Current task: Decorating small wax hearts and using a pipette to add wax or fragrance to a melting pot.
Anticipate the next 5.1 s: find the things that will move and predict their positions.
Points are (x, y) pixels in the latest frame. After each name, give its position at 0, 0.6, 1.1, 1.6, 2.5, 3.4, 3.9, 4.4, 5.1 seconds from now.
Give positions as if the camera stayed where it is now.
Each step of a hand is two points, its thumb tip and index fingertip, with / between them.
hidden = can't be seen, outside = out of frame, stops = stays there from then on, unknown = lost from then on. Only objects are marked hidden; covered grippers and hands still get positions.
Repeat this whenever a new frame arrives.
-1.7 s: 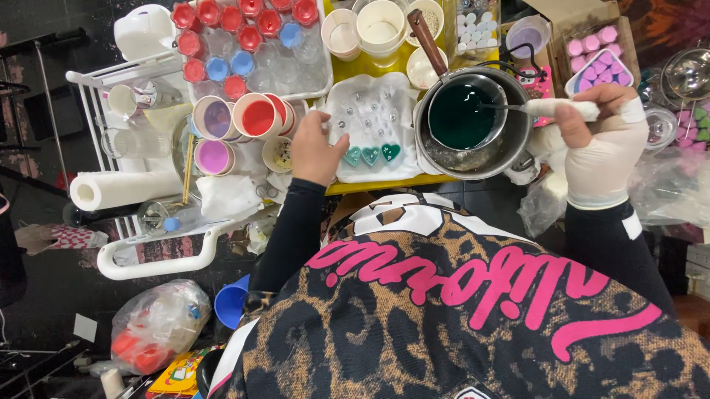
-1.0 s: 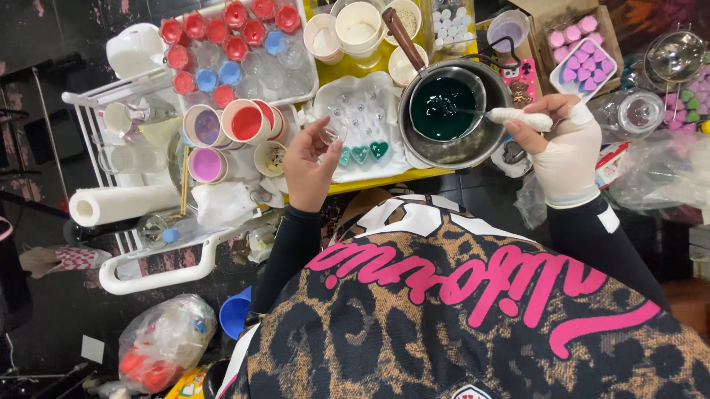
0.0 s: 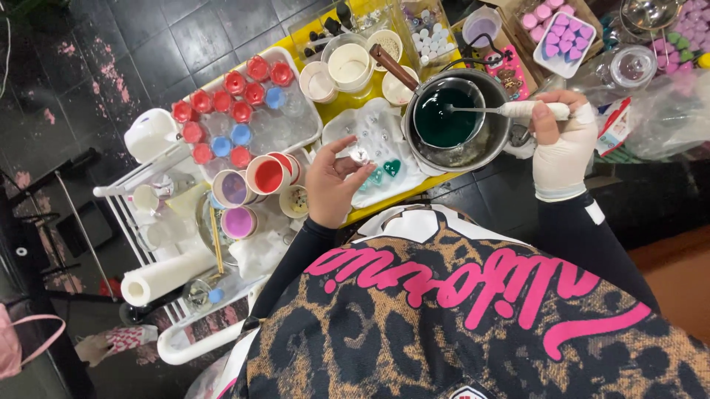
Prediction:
metal spoon with white wrapped handle: (508, 110) (489, 111) (490, 110) (502, 108) (537, 110) (517, 109) (490, 113) (522, 102) (511, 133)
clear heart-shaped mold: (359, 154) (374, 156) (399, 143) (418, 131) (453, 119) (433, 125) (414, 132) (428, 126) (440, 124)
left hand: (370, 169)/(354, 138) (385, 176)/(368, 144) (405, 161)/(388, 132) (425, 152)/(407, 124) (456, 138)/(441, 110) (438, 147)/(420, 119) (422, 152)/(403, 126) (431, 146)/(416, 120) (442, 146)/(429, 118)
right hand: (539, 106)/(544, 105) (500, 123)/(518, 108) (505, 95)/(508, 93) (539, 90)/(542, 90) (576, 95)/(582, 100) (543, 101)/(549, 103) (520, 96)/(525, 98) (568, 84)/(573, 85) (533, 133)/(543, 137)

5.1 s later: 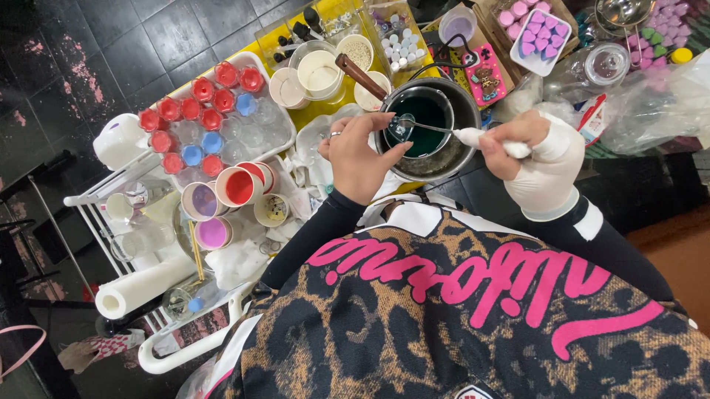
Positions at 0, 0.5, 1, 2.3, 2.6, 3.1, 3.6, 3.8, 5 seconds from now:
metal spoon with white wrapped handle: (466, 135) (475, 110) (451, 114) (469, 132) (497, 110) (455, 116) (465, 105) (475, 102) (479, 109)
clear heart-shaped mold: (402, 126) (391, 129) (382, 143) (402, 130) (395, 131) (377, 142) (375, 142) (384, 137) (390, 132)
left hand: (405, 148)/(390, 120) (395, 151)/(379, 124) (385, 165)/(368, 132) (407, 150)/(390, 124) (400, 151)/(383, 125) (384, 163)/(365, 137) (381, 162)/(364, 134) (389, 158)/(372, 131) (396, 153)/(379, 126)
right hand: (487, 135)/(497, 139) (499, 101)/(504, 106) (479, 96)/(483, 99) (490, 134)/(502, 136) (533, 103)/(541, 103) (472, 102)/(478, 100) (498, 88)/(505, 89) (516, 84)/(524, 85) (503, 99)/(510, 103)

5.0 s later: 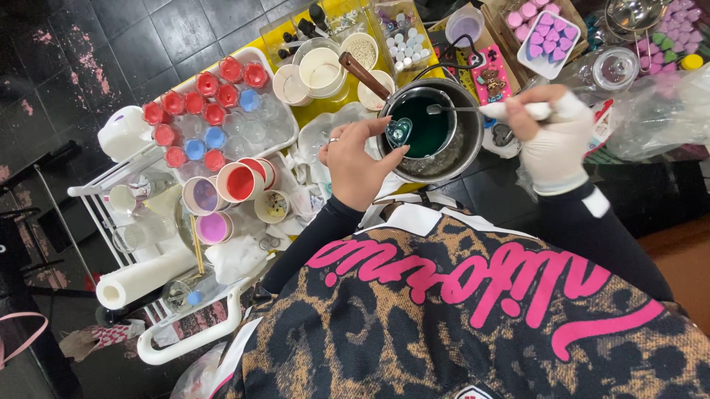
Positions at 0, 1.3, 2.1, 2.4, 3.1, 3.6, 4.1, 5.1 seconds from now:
metal spoon with white wrapped handle: (489, 110) (488, 119) (506, 121) (480, 115) (489, 105) (494, 121) (501, 123) (476, 110)
clear heart-shaped mold: (398, 131) (407, 133) (408, 131) (401, 135) (401, 138) (413, 131) (411, 132) (389, 138)
left hand: (403, 152)/(386, 124) (410, 154)/(397, 125) (410, 153)/(397, 123) (405, 158)/(392, 130) (405, 159)/(390, 132) (414, 152)/(401, 124) (414, 153)/(399, 123) (397, 156)/(380, 130)
right hand: (513, 101)/(520, 104) (531, 102)/(539, 100) (540, 119)/(549, 120) (496, 109)/(503, 109) (527, 88)/(536, 90) (531, 108)/(537, 112) (527, 123)/(533, 132) (513, 92)/(520, 96)

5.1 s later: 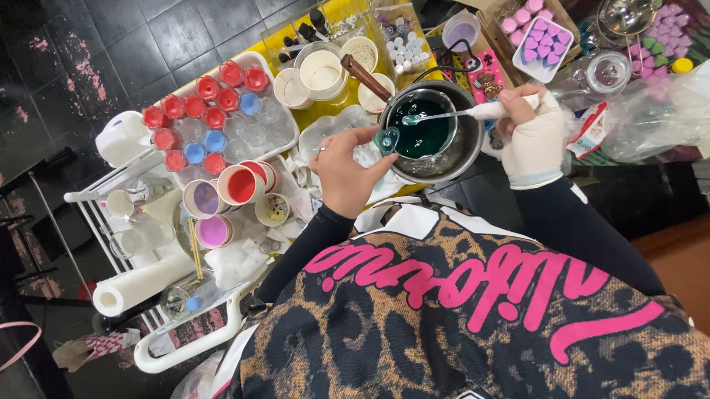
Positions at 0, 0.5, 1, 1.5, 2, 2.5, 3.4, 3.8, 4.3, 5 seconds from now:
metal spoon with white wrapped handle: (472, 112) (479, 123) (489, 129) (462, 117) (473, 108) (489, 116) (478, 115) (458, 118) (490, 110) (489, 131)
clear heart-shaped mold: (386, 141) (403, 135) (400, 135) (386, 140) (386, 138) (407, 131) (394, 134) (386, 136) (399, 135) (407, 135)
left hand: (394, 159)/(377, 133) (405, 156)/(390, 129) (403, 154)/(388, 127) (393, 160)/(376, 134) (392, 157)/(375, 132) (411, 152)/(397, 124) (398, 156)/(382, 131) (392, 156)/(374, 130) (403, 157)/(388, 130) (412, 156)/(397, 129)
right hand: (508, 95)/(515, 98) (518, 106)/(522, 107) (515, 131)/(525, 130) (481, 108)/(489, 106) (508, 92)/(513, 92) (530, 99)/(538, 97) (499, 108)/(504, 115) (486, 103)/(491, 105) (531, 95)/(538, 97) (513, 129)/(520, 134)

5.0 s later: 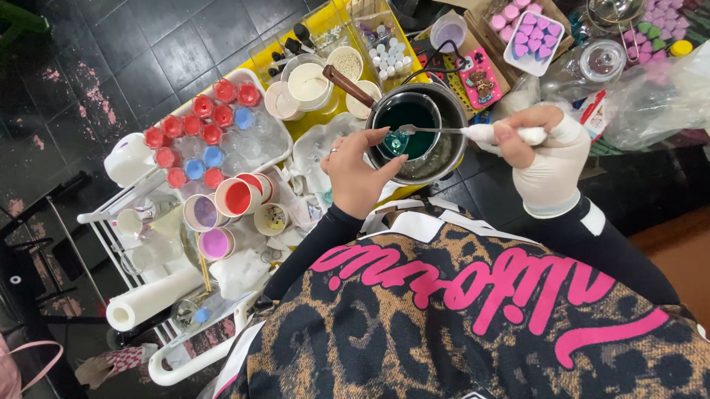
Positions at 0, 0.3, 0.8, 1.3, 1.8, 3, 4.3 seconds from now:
metal spoon with white wrapped handle: (473, 133) (470, 114) (443, 123) (475, 113) (475, 139) (469, 121) (444, 104)
clear heart-shaped mold: (395, 141) (386, 143) (376, 147) (388, 144) (406, 142) (403, 144) (366, 111)
left hand: (401, 161)/(385, 136) (392, 163)/(376, 139) (384, 166)/(365, 143) (394, 163)/(378, 139) (410, 162)/(395, 136) (411, 163)/(392, 140) (368, 130)/(356, 102)
right hand: (497, 130)/(504, 134) (495, 105)/(501, 111) (470, 106)/(476, 106) (515, 94)/(522, 96) (510, 134)/(516, 135) (483, 120)/(488, 120) (462, 106)/(467, 105)

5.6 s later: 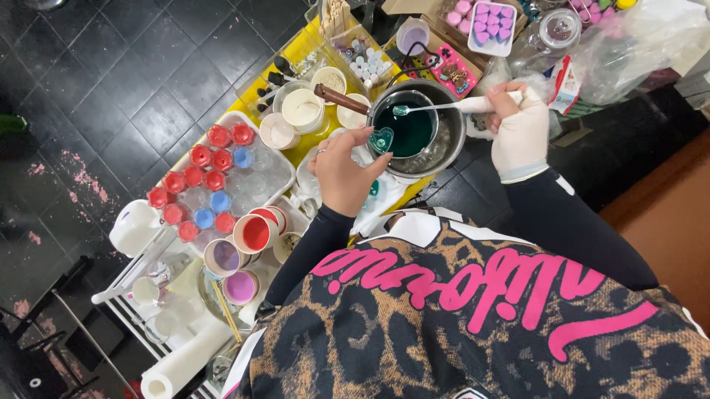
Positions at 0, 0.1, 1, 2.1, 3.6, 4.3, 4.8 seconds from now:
metal spoon with white wrapped handle: (460, 105) (464, 104) (454, 138) (445, 118) (449, 130) (459, 124) (435, 124)
right hand: (496, 89)/(498, 93) (499, 87)/(505, 90) (481, 130)/(486, 128) (457, 117)/(462, 115) (481, 116)/(485, 117) (488, 121)/(495, 129) (445, 123)/(447, 122)

